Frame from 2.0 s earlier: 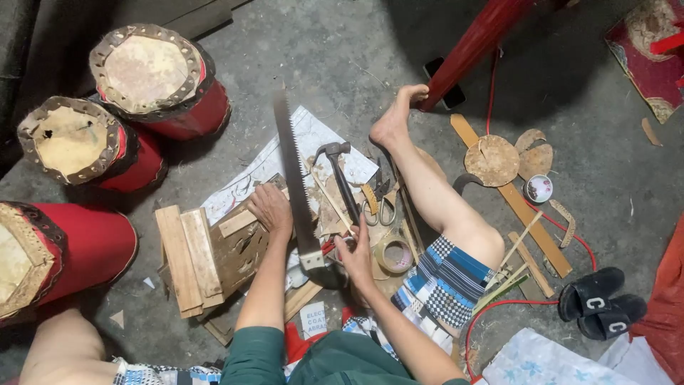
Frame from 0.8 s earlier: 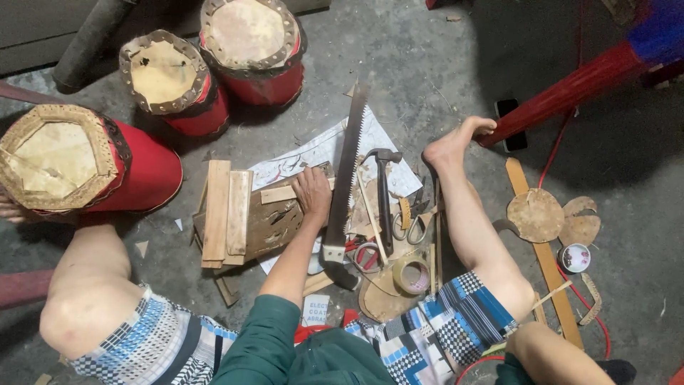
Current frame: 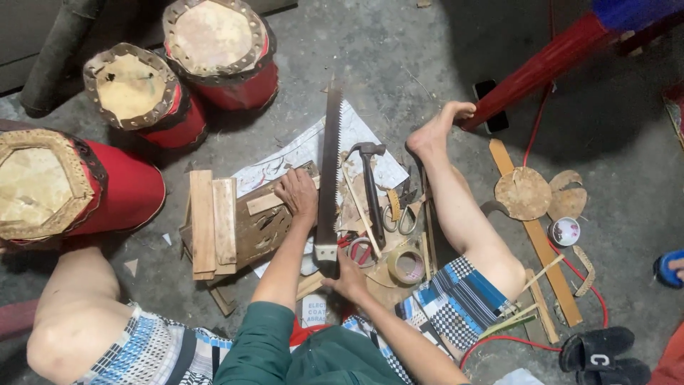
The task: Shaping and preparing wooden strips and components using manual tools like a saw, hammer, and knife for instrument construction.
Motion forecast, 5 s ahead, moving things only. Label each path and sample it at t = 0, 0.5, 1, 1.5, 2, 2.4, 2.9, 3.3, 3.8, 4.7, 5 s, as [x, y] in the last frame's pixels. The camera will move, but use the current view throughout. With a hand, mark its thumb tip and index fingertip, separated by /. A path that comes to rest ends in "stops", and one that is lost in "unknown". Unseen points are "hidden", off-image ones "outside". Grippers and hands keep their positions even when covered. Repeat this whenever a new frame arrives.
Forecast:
hand saw: [328, 189] [327, 190] [339, 189] [344, 185] [326, 193] [326, 193] [327, 191] [327, 192] [325, 189] [328, 195] [328, 195]
right hand: [320, 282]/[339, 246] [324, 267]/[338, 248] [342, 258]/[348, 249] [343, 257]/[350, 248] [340, 260]/[345, 247] [339, 264]/[344, 252] [338, 261]/[343, 250] [339, 264]/[345, 253] [337, 261]/[343, 249] [339, 265]/[345, 256] [336, 268]/[342, 258]

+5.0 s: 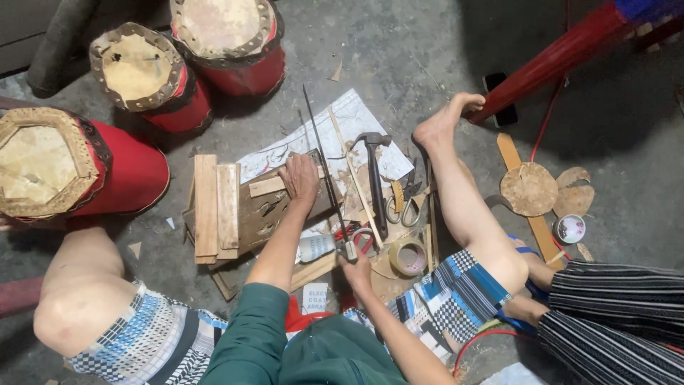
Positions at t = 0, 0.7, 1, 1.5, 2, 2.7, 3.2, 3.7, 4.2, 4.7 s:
hand saw: [330, 186] [333, 186] [331, 185] [331, 185] [328, 181] [329, 177] [327, 171] [327, 174] [329, 183] [330, 181]
left hand: [311, 159]/[308, 163] [318, 181]/[317, 166] [319, 181]/[317, 167] [318, 179]/[317, 165] [313, 166]/[310, 163] stops
right hand: [336, 258]/[342, 249] [336, 259]/[342, 251] [336, 261]/[341, 253] [335, 259]/[342, 250] [335, 257]/[341, 247] [333, 250]/[338, 242] [332, 245]/[338, 237] [331, 250]/[336, 242] [331, 256]/[338, 249] [332, 257]/[339, 250]

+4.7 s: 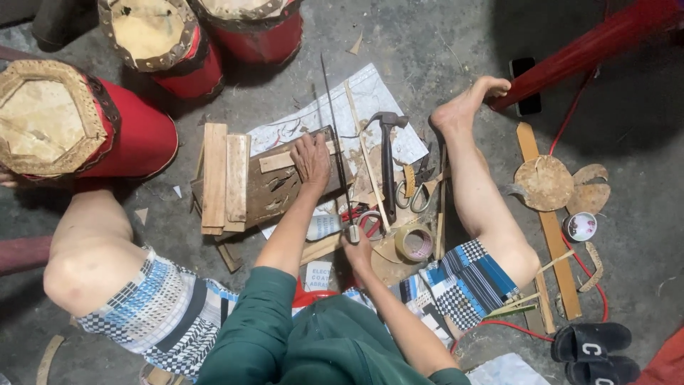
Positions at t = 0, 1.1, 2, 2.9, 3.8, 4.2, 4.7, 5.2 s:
hand saw: [341, 160] [341, 161] [343, 161] [343, 155] [340, 140] [339, 139] [339, 148] [340, 163]
right hand: [339, 238]/[346, 231] [340, 238]/[346, 233] [339, 242]/[346, 236] [342, 230]/[349, 223] [339, 222]/[345, 215] [340, 221]/[346, 214] [339, 227]/[346, 220] [342, 239]/[348, 232]

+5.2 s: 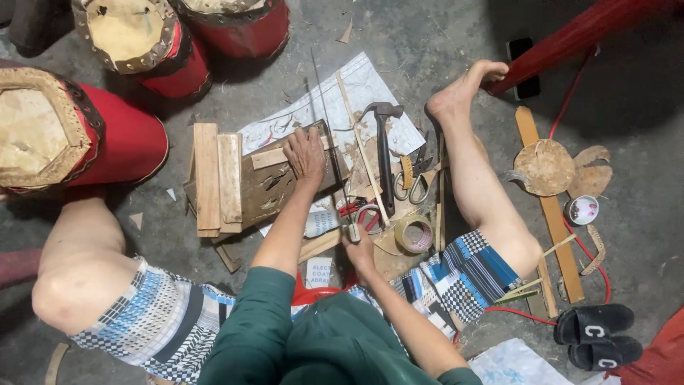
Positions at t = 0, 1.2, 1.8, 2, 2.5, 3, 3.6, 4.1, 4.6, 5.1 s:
hand saw: [336, 158] [338, 159] [337, 160] [338, 161] [337, 155] [336, 144] [339, 155] [345, 151] [372, 150] [367, 150]
short flat wooden strip: [291, 153] [292, 153] [295, 152] [295, 151] [293, 151] [292, 150] [291, 150] [298, 144] [321, 149] [331, 179]
left hand: [317, 134]/[315, 138] [318, 134]/[315, 138] [320, 135]/[315, 137] [320, 135]/[316, 137] [319, 133]/[316, 137] [319, 132]/[316, 137] [320, 131]/[317, 134] [329, 144]/[325, 128] [345, 137]/[345, 123] [336, 138]/[348, 158]
right hand: [340, 236]/[346, 229] [339, 235]/[346, 229] [338, 230]/[349, 217] [340, 230]/[349, 218] [341, 230]/[347, 221] [342, 221]/[348, 211] [344, 229]/[350, 221] [345, 228]/[351, 222] [355, 222]/[361, 219] [351, 219]/[358, 215]

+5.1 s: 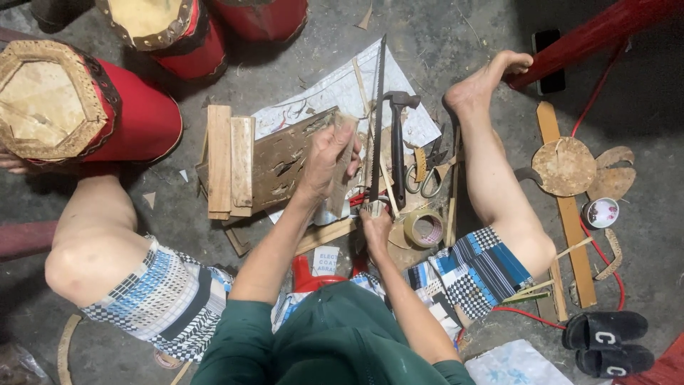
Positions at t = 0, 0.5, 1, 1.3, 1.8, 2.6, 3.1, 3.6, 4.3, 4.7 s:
hand saw: [377, 141] [363, 114] [377, 137] [377, 137] [365, 143] [373, 141] [362, 127] [348, 126] [346, 133] [346, 125]
short flat wooden strip: [341, 166] [353, 174] [339, 198] [355, 206] [299, 169] [300, 146] [307, 140] stops
left hand: [348, 124]/[359, 145] [363, 137]/[379, 136] [386, 194]/[381, 200] [401, 206]/[393, 216] [331, 150]/[328, 151] [332, 134]/[327, 130] [337, 122]/[331, 123] stops
right hand: [358, 211]/[365, 207] [364, 212]/[382, 192] [397, 181]/[387, 200] [404, 189]/[410, 216] [358, 212]/[381, 195] [372, 202]/[380, 198] [362, 194]/[368, 199] [354, 196]/[361, 201] [353, 198]/[357, 198] [352, 196]/[358, 192]

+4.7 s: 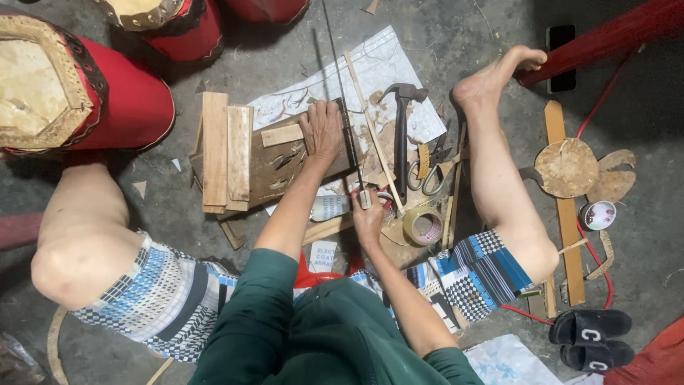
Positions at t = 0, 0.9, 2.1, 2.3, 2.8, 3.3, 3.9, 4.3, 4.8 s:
hand saw: [348, 120] [349, 130] [350, 141] [349, 119] [348, 113] [351, 133] stops
right hand: [352, 194]/[358, 190] [349, 197]/[354, 196] [350, 206]/[355, 207] [350, 193]/[357, 194] [348, 190]/[356, 189] [348, 201]/[355, 202] [348, 203]/[355, 205] [349, 205]/[355, 206] [349, 210]/[355, 208]

